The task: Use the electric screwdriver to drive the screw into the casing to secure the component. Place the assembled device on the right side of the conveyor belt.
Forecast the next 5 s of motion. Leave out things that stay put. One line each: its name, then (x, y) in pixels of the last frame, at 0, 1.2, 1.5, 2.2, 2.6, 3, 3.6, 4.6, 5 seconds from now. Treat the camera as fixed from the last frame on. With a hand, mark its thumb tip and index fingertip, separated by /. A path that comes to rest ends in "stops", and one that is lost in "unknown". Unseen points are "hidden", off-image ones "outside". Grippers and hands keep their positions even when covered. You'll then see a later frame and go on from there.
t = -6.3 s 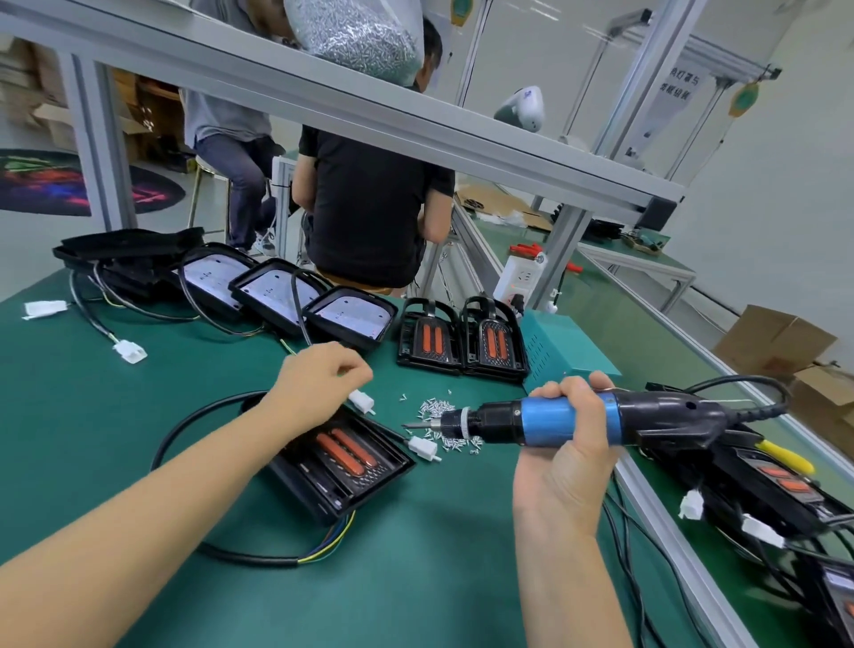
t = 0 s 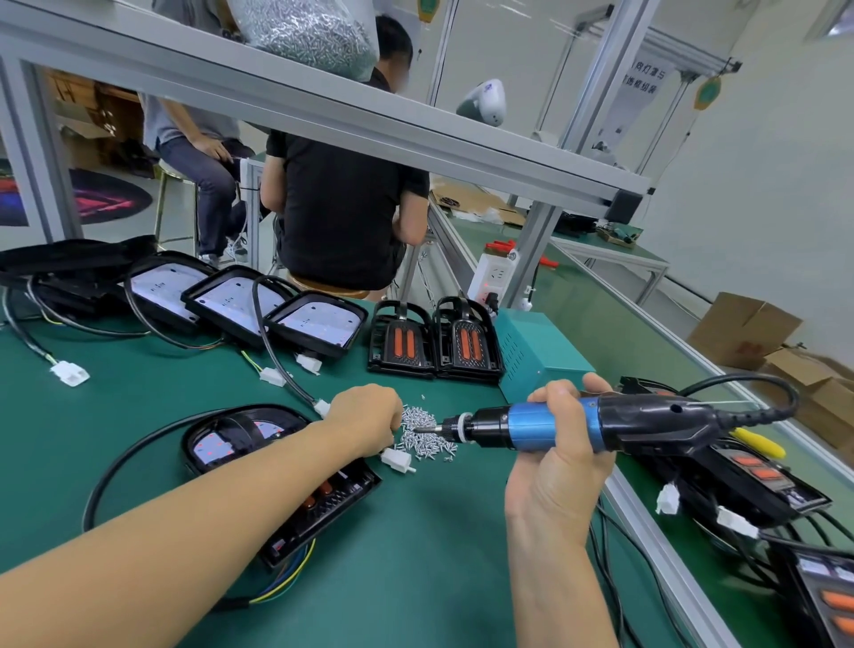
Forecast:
blue and black electric screwdriver: (570, 424) (579, 425) (582, 425) (483, 447) (412, 452) (339, 482) (302, 482) (584, 394) (545, 443)
assembled black lamp with orange strips: (280, 477) (280, 477) (280, 477) (280, 477) (271, 480) stops
small silver screw: hidden (403, 420) (397, 424) (284, 514) (244, 555) hidden hidden hidden hidden
left hand: (382, 429)/(394, 427) (399, 425)/(404, 422) (395, 427)/(402, 425) (301, 435)/(313, 441) (266, 520)/(272, 534) (232, 558)/(239, 574) (213, 588)/(240, 578) (217, 581)/(239, 580) (191, 547)/(229, 526)

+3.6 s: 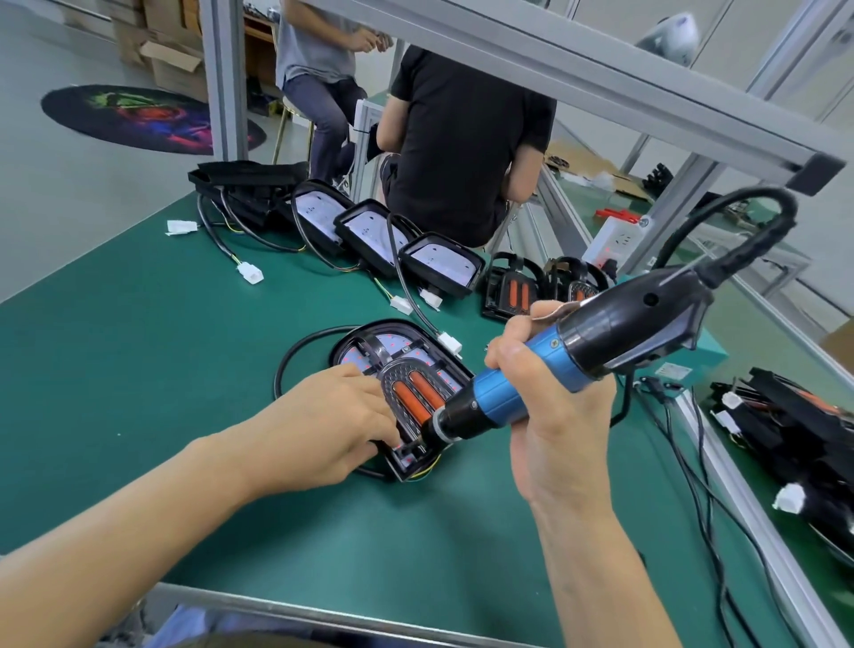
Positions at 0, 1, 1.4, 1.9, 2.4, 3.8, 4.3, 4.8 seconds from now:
blue and black electric screwdriver: (550, 363) (784, 353) (676, 409) (629, 424) (613, 408) (621, 426) stops
left hand: (371, 459)/(392, 457) (377, 454)/(392, 458) (366, 421)/(389, 414) (327, 368)/(318, 343) (326, 368)/(320, 349) (350, 369)/(331, 347) (348, 368)/(333, 346) (362, 358)/(363, 333)
right hand: (492, 345)/(525, 316) (751, 302)/(792, 303) (631, 380)/(651, 390) (597, 393)/(624, 413) (589, 397)/(617, 408) (420, 364)/(448, 400) (416, 365)/(421, 377) (426, 363)/(428, 373)

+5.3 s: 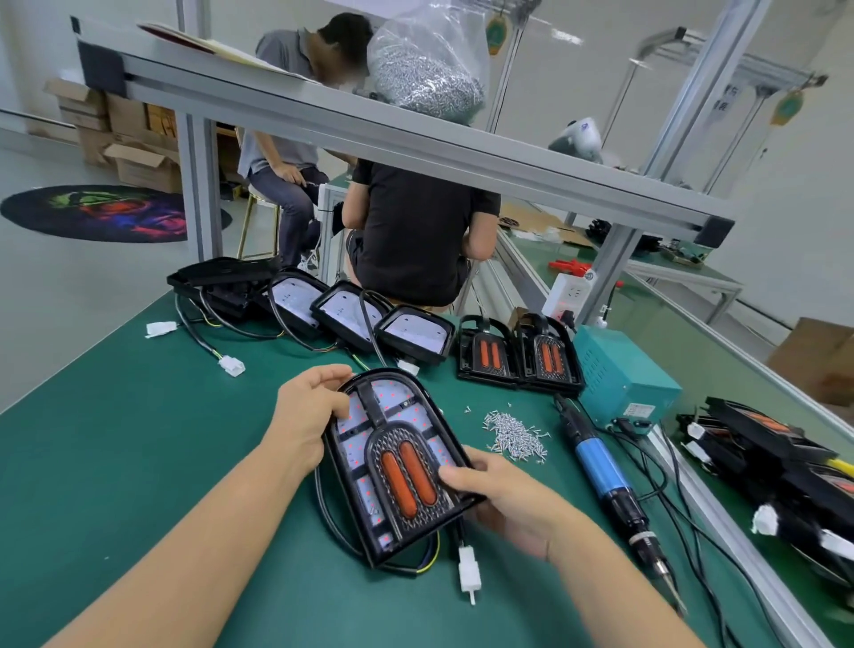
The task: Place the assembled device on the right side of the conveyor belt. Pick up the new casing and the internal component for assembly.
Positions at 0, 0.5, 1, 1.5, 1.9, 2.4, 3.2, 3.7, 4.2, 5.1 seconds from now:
assembled black lamp with orange strips: (396, 461) (444, 417) (474, 419) (582, 404) (819, 404) outside outside outside outside (776, 395)
left hand: (344, 418)/(354, 375) (403, 448)/(396, 416) (427, 431)/(433, 402) (486, 407)/(499, 385) (647, 398)/(665, 388) (820, 404)/(836, 410) outside (829, 499)/outside (793, 481)/(776, 437) (477, 408)/(475, 368)
right hand: (425, 479)/(417, 462) (471, 431)/(468, 408) (484, 438)/(466, 424) (543, 427)/(530, 413) (716, 428)/(702, 408) outside outside outside outside/(849, 442) (499, 383)/(507, 367)

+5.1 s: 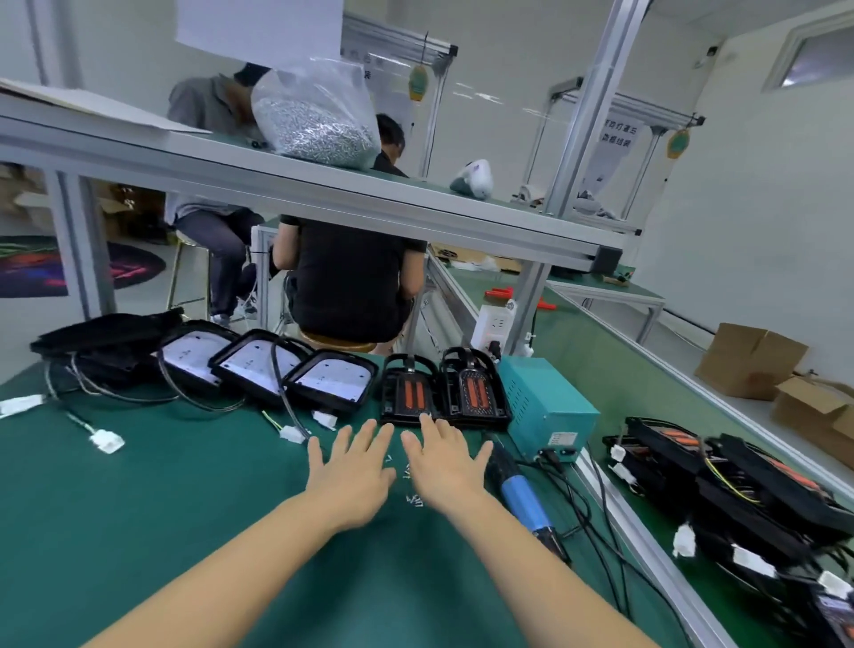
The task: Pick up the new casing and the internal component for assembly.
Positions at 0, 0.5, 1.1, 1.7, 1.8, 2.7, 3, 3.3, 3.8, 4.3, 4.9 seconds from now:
black casing with white LED board: (331, 381) (331, 381) (331, 381) (346, 381) (350, 379) (266, 454) (261, 486) (272, 512) (281, 500) stops
black insert with orange strips: (411, 390) (411, 390) (411, 390) (411, 390) (411, 390) (411, 390) (411, 390) (411, 390) (411, 390) (405, 384) (304, 427)
left hand: (388, 460)/(387, 415) (274, 502)/(263, 457) (278, 503)/(268, 461) (277, 498)/(265, 451) (279, 499)/(273, 448) (234, 510)/(247, 503) (174, 539)/(198, 542) (200, 461)/(193, 468) (198, 483)/(205, 486) (201, 462)/(203, 475) (194, 463)/(213, 472)
right hand: (410, 430)/(422, 410) (313, 448)/(337, 413) (291, 441)/(303, 404) (348, 402)/(351, 401) (353, 399)/(357, 401) (299, 505)/(295, 501) (315, 519)/(307, 521) (332, 535)/(322, 539) (404, 417)/(398, 399) (396, 414)/(391, 410) (325, 475)/(307, 474)

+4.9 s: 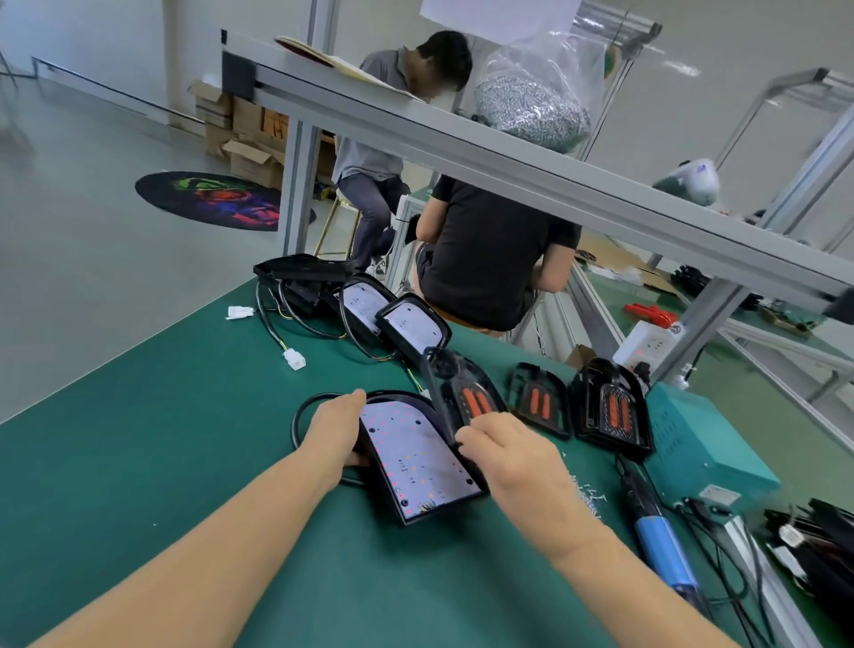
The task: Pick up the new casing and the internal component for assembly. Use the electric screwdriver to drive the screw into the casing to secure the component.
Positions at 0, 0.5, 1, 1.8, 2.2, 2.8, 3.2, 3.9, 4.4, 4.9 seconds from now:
blue and black electric screwdriver: (664, 552) (664, 552) (664, 552) (664, 552) (664, 552) (664, 552) (660, 558) (651, 539) stops
black casing with white LED board: (414, 454) (415, 457) (410, 462) (420, 479) (424, 495) (422, 490) (429, 497) (408, 459) stops
black insert with orange strips: (466, 398) (423, 449) (415, 463) (429, 484) (434, 498) (431, 493) (435, 500) (422, 462) stops
left hand: (361, 398)/(372, 411) (367, 390)/(382, 402) (369, 403)/(381, 394) (371, 415)/(373, 412) (369, 427)/(371, 431) (355, 444)/(363, 441) (418, 419)/(435, 394) (526, 466)/(540, 481) (528, 462)/(545, 481) (564, 477)/(570, 484)
right hand: (481, 450)/(466, 443) (433, 521)/(414, 529) (418, 495)/(408, 482) (473, 458)/(477, 491) (477, 468)/(488, 502) (609, 521)/(635, 478) (636, 551)/(671, 545) (631, 529)/(662, 538) stops

